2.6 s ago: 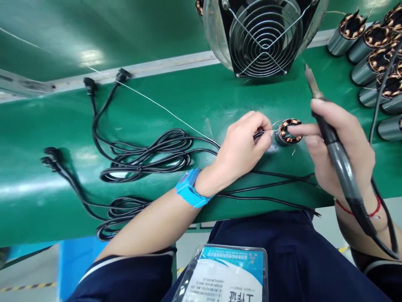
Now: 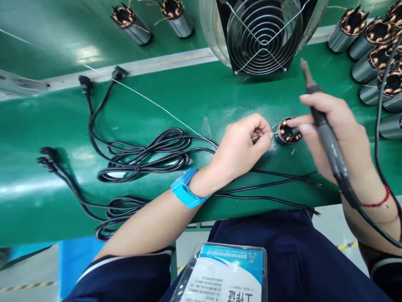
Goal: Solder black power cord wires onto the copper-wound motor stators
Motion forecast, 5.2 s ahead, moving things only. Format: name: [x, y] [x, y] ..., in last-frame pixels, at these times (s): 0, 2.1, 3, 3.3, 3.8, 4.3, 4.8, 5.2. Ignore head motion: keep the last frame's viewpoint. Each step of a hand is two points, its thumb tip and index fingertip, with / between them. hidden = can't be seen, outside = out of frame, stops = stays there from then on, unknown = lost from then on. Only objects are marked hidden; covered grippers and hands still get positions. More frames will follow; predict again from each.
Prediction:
soldering iron: [325, 134] hidden outside outside outside [388, 106] [393, 119] [389, 112]
thin silver solder wire: [166, 112] hidden hidden hidden [222, 96] [169, 108] [173, 79] [163, 78]
copper-wound motor stator: [288, 132] [327, 132] stops
copper-wound motor stator: [132, 25] [163, 42] [307, 81] outside outside [383, 108] [381, 117] [381, 110]
coiled black power cord: [154, 148] [168, 151] [168, 151] [168, 151] [168, 151] [159, 148] stops
left hand: [219, 134]/[223, 137] [82, 43]/[74, 33] unknown

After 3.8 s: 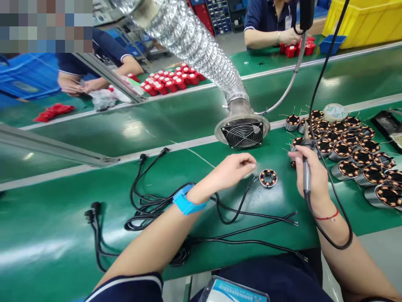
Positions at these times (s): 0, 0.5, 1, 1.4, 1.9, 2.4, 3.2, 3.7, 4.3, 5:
soldering iron: [307, 166] [300, 156] [308, 164] [300, 160] [284, 159] [258, 182] [263, 181] [258, 184] [257, 186] [257, 207]
thin silver solder wire: [202, 159] [170, 168] [175, 151] [169, 150] [156, 147] [153, 157] [169, 152] [157, 154] [161, 161] [164, 165]
copper-wound motor stator: [268, 178] [268, 178] [268, 178] [268, 178] [268, 178] [247, 173] [250, 174] [244, 176] [237, 179] [237, 179]
copper-wound motor stator: [296, 159] [290, 160] [297, 164] [291, 161] [280, 146] stops
coiled black power cord: [154, 206] [155, 199] [158, 196] [156, 197] [151, 195] [147, 196] [150, 196] [151, 196] [153, 197] [155, 197]
left hand: [210, 164]/[211, 166] [204, 185]/[204, 182] [204, 189]/[207, 187] [205, 189]/[207, 187] [208, 189]/[211, 191] [204, 181]/[204, 179] [203, 182]/[208, 185] [199, 179]/[204, 182] stops
right hand: [252, 159]/[250, 145] [250, 163]/[250, 153] [253, 174]/[253, 162] [247, 171]/[242, 162] [236, 168]/[233, 160] [217, 186]/[212, 180] [223, 183]/[216, 173] [219, 190]/[215, 175] [226, 185]/[222, 170] [231, 208]/[230, 197]

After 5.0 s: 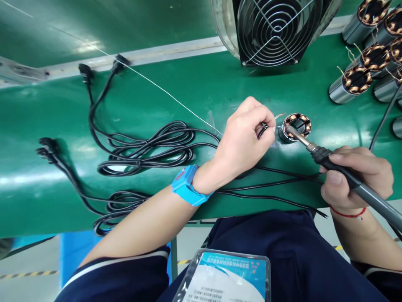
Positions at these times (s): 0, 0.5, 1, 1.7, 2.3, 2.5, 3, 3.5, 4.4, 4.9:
soldering iron: [349, 178] [344, 178] [347, 154] [337, 136] [326, 136] [329, 134] [326, 127] [348, 115] [345, 147] [328, 139]
thin silver solder wire: [163, 90] [164, 92] [166, 94] [159, 83] [133, 102] [132, 88] [129, 87] [124, 72] [96, 91] [135, 64]
copper-wound motor stator: [296, 128] [296, 128] [296, 128] [305, 128] [305, 135] [309, 134] [311, 126] [310, 117] [226, 61] [226, 61]
copper-wound motor stator: [351, 84] [351, 84] [351, 84] [351, 84] [351, 84] [351, 84] [351, 84] [351, 84] [326, 126] [312, 132]
left hand: [220, 127]/[227, 131] [220, 127]/[226, 133] [221, 126]/[226, 131] [221, 127]/[226, 120] [233, 124]/[226, 129] [234, 122]/[227, 129] [239, 126]/[228, 137] [224, 114]/[228, 126] [230, 119]/[224, 130] [236, 117]/[224, 129]
right hand: [276, 170]/[283, 155] [275, 171]/[277, 157] [271, 145]/[284, 105] [251, 131]/[251, 102] [243, 136]/[242, 107] [241, 136]/[243, 102] [240, 132]/[239, 108] [249, 125]/[251, 95] [259, 148]/[254, 133] [244, 152]/[247, 128]

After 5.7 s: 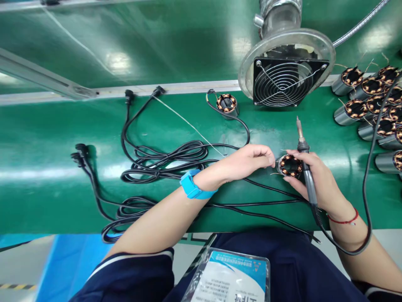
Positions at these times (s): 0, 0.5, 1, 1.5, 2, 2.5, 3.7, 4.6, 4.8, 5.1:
soldering iron: [307, 172] [313, 173] [329, 170] [379, 186] [363, 182] [335, 189] [345, 193] [330, 192] [329, 191] [323, 185]
thin silver solder wire: [166, 107] [166, 107] [166, 107] [166, 107] [166, 107] [166, 107] [169, 119] [179, 121] stops
copper-wound motor stator: [290, 165] [293, 163] [296, 161] stops
coiled black power cord: [162, 172] [162, 172] [159, 177] [163, 185] [164, 184] [159, 180] [162, 174] stops
left hand: [229, 158]/[228, 167] [238, 169]/[231, 174] [235, 194]/[235, 189] [239, 173]/[232, 169] [238, 154]/[229, 154] [247, 171]/[236, 168] [231, 149]/[230, 154] stops
right hand: [241, 176]/[245, 154] [245, 173]/[251, 148] [257, 167]/[268, 139] [283, 159]/[298, 139] [269, 162]/[283, 142] [244, 174]/[262, 151] [278, 179]/[281, 167] [275, 183]/[276, 171] [271, 181]/[274, 167] unknown

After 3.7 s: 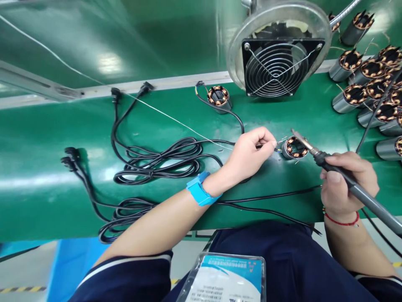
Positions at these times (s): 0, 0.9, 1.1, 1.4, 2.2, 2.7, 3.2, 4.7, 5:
soldering iron: [349, 180] [332, 180] [332, 179] [325, 173] [311, 160] [320, 160] [316, 164] hidden [337, 184]
thin silver solder wire: [160, 112] [170, 114] [171, 114] [170, 112] [170, 112] [179, 102] [174, 113] [177, 122] [177, 121]
left hand: [227, 142]/[227, 147] [228, 140]/[228, 146] [227, 140]/[228, 147] [228, 139]/[228, 145] [229, 137]/[226, 142] [237, 141]/[237, 149] [233, 146]/[231, 152] [234, 151]/[233, 157] [234, 150]/[234, 157]
right hand: [278, 170]/[280, 157] [275, 174]/[275, 161] [270, 172]/[273, 157] unknown

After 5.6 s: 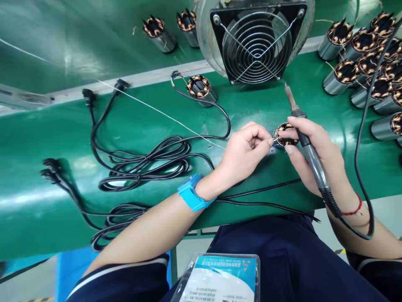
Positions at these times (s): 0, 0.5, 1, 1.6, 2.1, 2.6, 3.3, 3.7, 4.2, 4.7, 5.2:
soldering iron: [311, 153] [309, 150] [317, 151] [302, 143] [325, 189] [318, 186] [312, 160] [310, 151] [308, 151] [318, 149] [310, 145]
thin silver solder wire: [160, 112] [161, 104] [160, 99] [159, 103] [161, 108] [161, 108] [160, 109] [155, 105] [144, 122] [141, 96] [141, 96]
copper-wound motor stator: [286, 136] [290, 135] [290, 136] [285, 137] [278, 137] [278, 137] [279, 137] [282, 136] [288, 144] [299, 146] [291, 146]
left hand: [226, 139]/[225, 144] [229, 141]/[236, 142] [222, 143]/[227, 149] [216, 141]/[222, 145] [214, 141]/[220, 145] [214, 140]/[220, 144] [216, 140]/[221, 144] [217, 141]/[221, 134] [223, 140]/[217, 142] [229, 143]/[219, 145] [224, 137]/[221, 145]
right hand: [243, 147]/[242, 118] [236, 144]/[240, 115] [243, 151]/[242, 120] [234, 142]/[232, 113] [262, 183]/[261, 171] [257, 181]/[257, 170] [247, 153]/[246, 123] [242, 146]/[238, 120] [237, 146]/[234, 119] [234, 147]/[234, 122] [231, 141]/[230, 124]

